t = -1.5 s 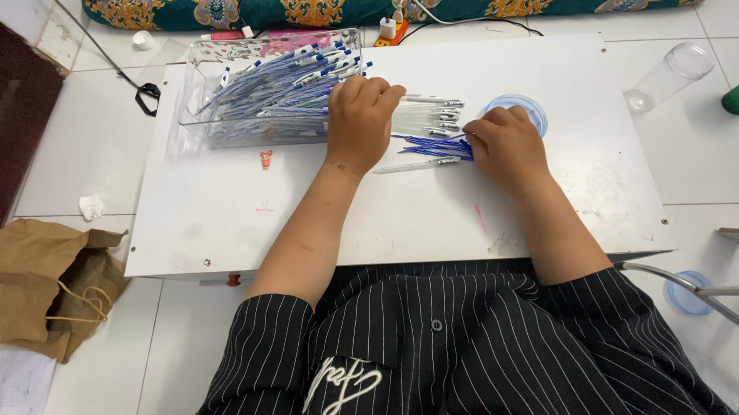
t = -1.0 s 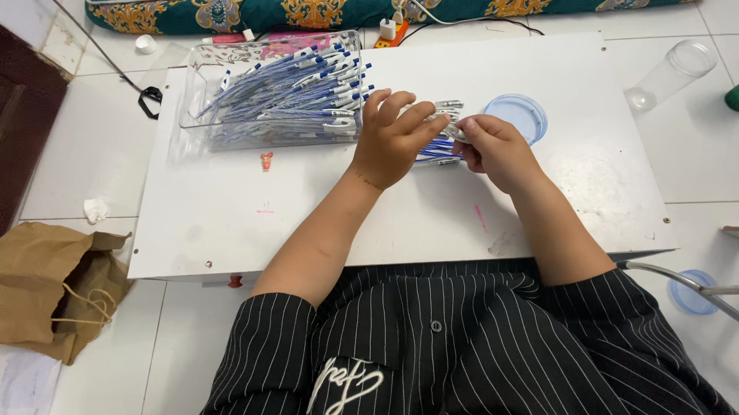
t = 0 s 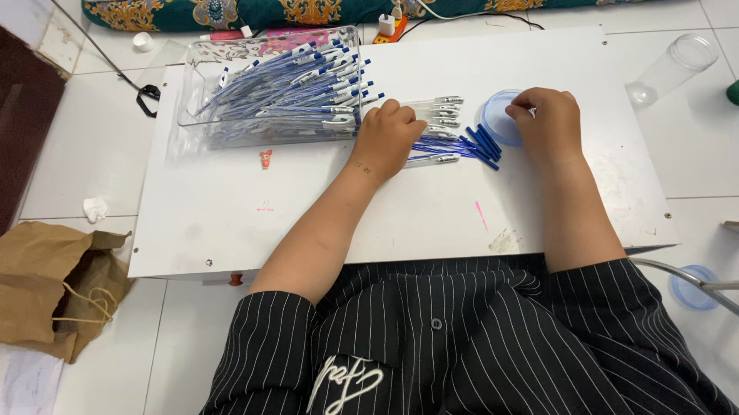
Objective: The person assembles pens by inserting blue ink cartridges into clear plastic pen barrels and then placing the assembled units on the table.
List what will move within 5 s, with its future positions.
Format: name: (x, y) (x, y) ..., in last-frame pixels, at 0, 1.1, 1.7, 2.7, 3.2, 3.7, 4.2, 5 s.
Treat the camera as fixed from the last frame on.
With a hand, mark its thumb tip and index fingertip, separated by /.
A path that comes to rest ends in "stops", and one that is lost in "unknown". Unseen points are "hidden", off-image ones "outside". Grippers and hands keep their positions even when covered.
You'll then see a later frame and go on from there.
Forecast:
clear pen with white clip: hidden hidden hidden (432, 118) (432, 123) (423, 111) (421, 116) (411, 106)
blue pen plunger: hidden hidden hidden hidden hidden (511, 98) (486, 134) hidden
left hand: (405, 135)/(418, 131) (316, 75)/(308, 89) (317, 81)/(304, 103) (428, 118)/(417, 120) (431, 119)/(418, 125) (418, 110)/(410, 116) (418, 117)/(413, 111) (411, 110)/(405, 104)
right hand: (514, 109)/(516, 104) (525, 103)/(526, 110) (524, 106)/(529, 108) (476, 120)/(473, 116) (476, 121)/(472, 128) (547, 89)/(525, 118) (498, 127)/(502, 126) (513, 110)/(503, 108)

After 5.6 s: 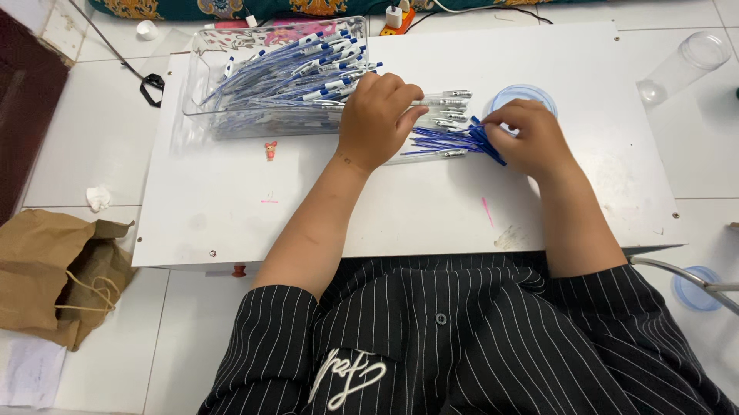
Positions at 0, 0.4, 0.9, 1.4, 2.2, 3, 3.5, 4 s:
clear pen with white clip: (423, 103) (446, 115) (438, 112) (433, 117) hidden hidden hidden hidden
left hand: (424, 107)/(417, 100) (448, 113)/(451, 121) (432, 115)/(435, 112) (431, 115)/(430, 110) (355, 71)/(337, 103) (450, 123)/(448, 112) (429, 127)/(446, 116) (430, 132)/(436, 121)
right hand: (493, 128)/(483, 126) (487, 105)/(465, 123) (535, 91)/(527, 92) (528, 113)/(524, 105) (540, 106)/(530, 109) (474, 122)/(472, 116) (468, 131)/(464, 128) (487, 114)/(480, 124)

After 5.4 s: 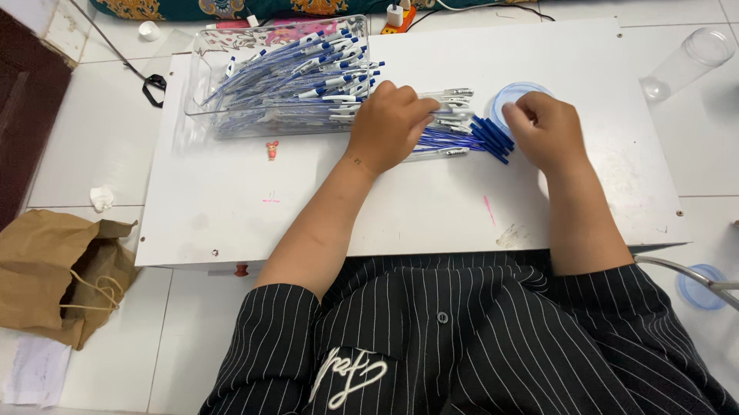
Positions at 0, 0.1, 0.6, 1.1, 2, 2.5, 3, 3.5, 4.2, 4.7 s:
clear pen with white clip: (434, 112) (441, 117) (438, 115) (412, 103) (420, 114) (439, 157) (436, 169) stops
blue ink cartridge: hidden hidden hidden (495, 97) (544, 82) (494, 102) hidden hidden hidden hidden
left hand: (428, 115)/(435, 106) (433, 116)/(444, 110) (422, 100)/(443, 109) (401, 91)/(428, 87) (408, 94)/(436, 88) (438, 162)/(443, 157) (432, 125)/(424, 103) (335, 69)/(322, 97) (446, 121)/(447, 108) (436, 135)/(436, 124)
right hand: (514, 109)/(514, 116) (506, 99)/(490, 114) (477, 124)/(473, 125) (511, 108)/(500, 113) (538, 90)/(553, 113) (505, 103)/(498, 98) (480, 119)/(479, 116) (488, 116)/(497, 129) (478, 116)/(470, 108) (472, 121)/(471, 126)

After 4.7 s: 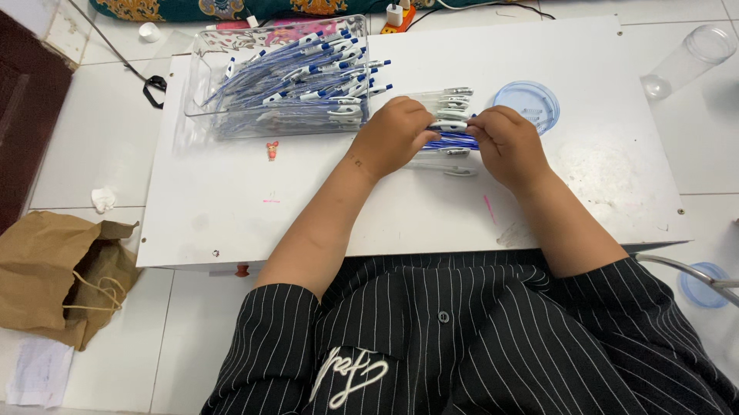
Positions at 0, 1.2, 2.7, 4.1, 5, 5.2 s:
clear pen with white clip: (436, 124) (437, 118) (415, 110) (444, 159) (429, 156) (429, 156)
blue ink cartridge: hidden hidden (486, 113) (486, 97) hidden hidden
left hand: (436, 134)/(435, 123) (432, 104)/(448, 113) (405, 90)/(430, 90) (439, 162)/(432, 164) (348, 66)/(333, 69) (345, 71)/(332, 92)
right hand: (472, 120)/(470, 126) (482, 109)/(468, 129) (490, 125)/(483, 129) (486, 102)/(481, 98) (522, 87)/(526, 109) (580, 71)/(569, 109)

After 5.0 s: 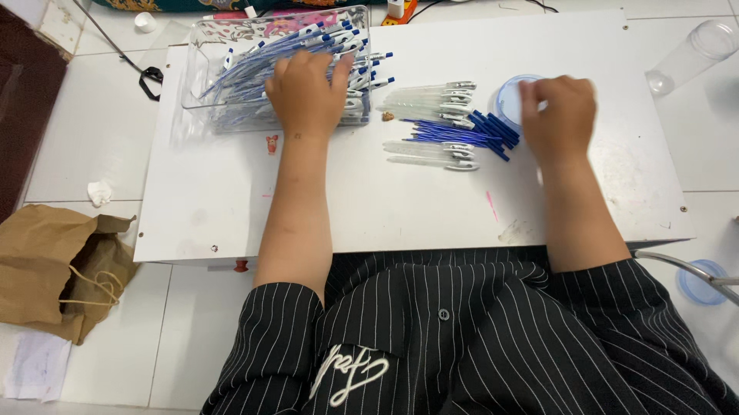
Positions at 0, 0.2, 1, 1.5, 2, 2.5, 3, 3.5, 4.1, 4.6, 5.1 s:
clear pen with white clip: hidden hidden hidden hidden (453, 106) (449, 117) (450, 121) (449, 120) (443, 115) stops
left hand: (349, 58)/(333, 61) (346, 62)/(332, 85) (390, 118)/(432, 104) (465, 194)/(494, 127) (450, 114)/(455, 85) (444, 127)/(451, 110) (442, 129)/(449, 117) (445, 124)/(454, 113) (435, 117)/(447, 105) (438, 124)/(450, 115) (431, 119)/(444, 108)
right hand: (526, 81)/(529, 103) (585, 65)/(573, 104) (446, 143)/(449, 118) (445, 157)/(443, 154) (487, 106)/(488, 97) (495, 103)/(489, 98) (494, 105)/(483, 114) (515, 95)/(516, 132) (497, 104)/(493, 97) (487, 105)/(489, 128) (505, 97)/(502, 106)

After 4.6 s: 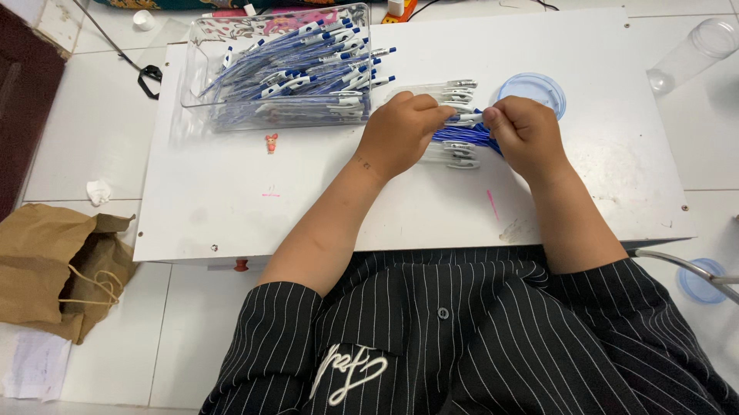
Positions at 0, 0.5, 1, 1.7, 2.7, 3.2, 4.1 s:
clear pen with white clip: (446, 116) (442, 112) (445, 116) (438, 114) (434, 110) (435, 115) (442, 134)
blue ink cartridge: hidden hidden hidden hidden hidden (500, 103) (483, 117)
left hand: (438, 123)/(451, 114) (431, 118)/(444, 107) (436, 122)/(448, 111) (422, 118)/(438, 111) (402, 87)/(436, 88) (420, 113)/(442, 99) (428, 131)/(430, 126)
right hand: (487, 103)/(490, 127) (506, 96)/(502, 104) (490, 105)/(490, 116) (511, 118)/(521, 131) (474, 126)/(496, 139) (497, 111)/(527, 130) (482, 118)/(492, 117)

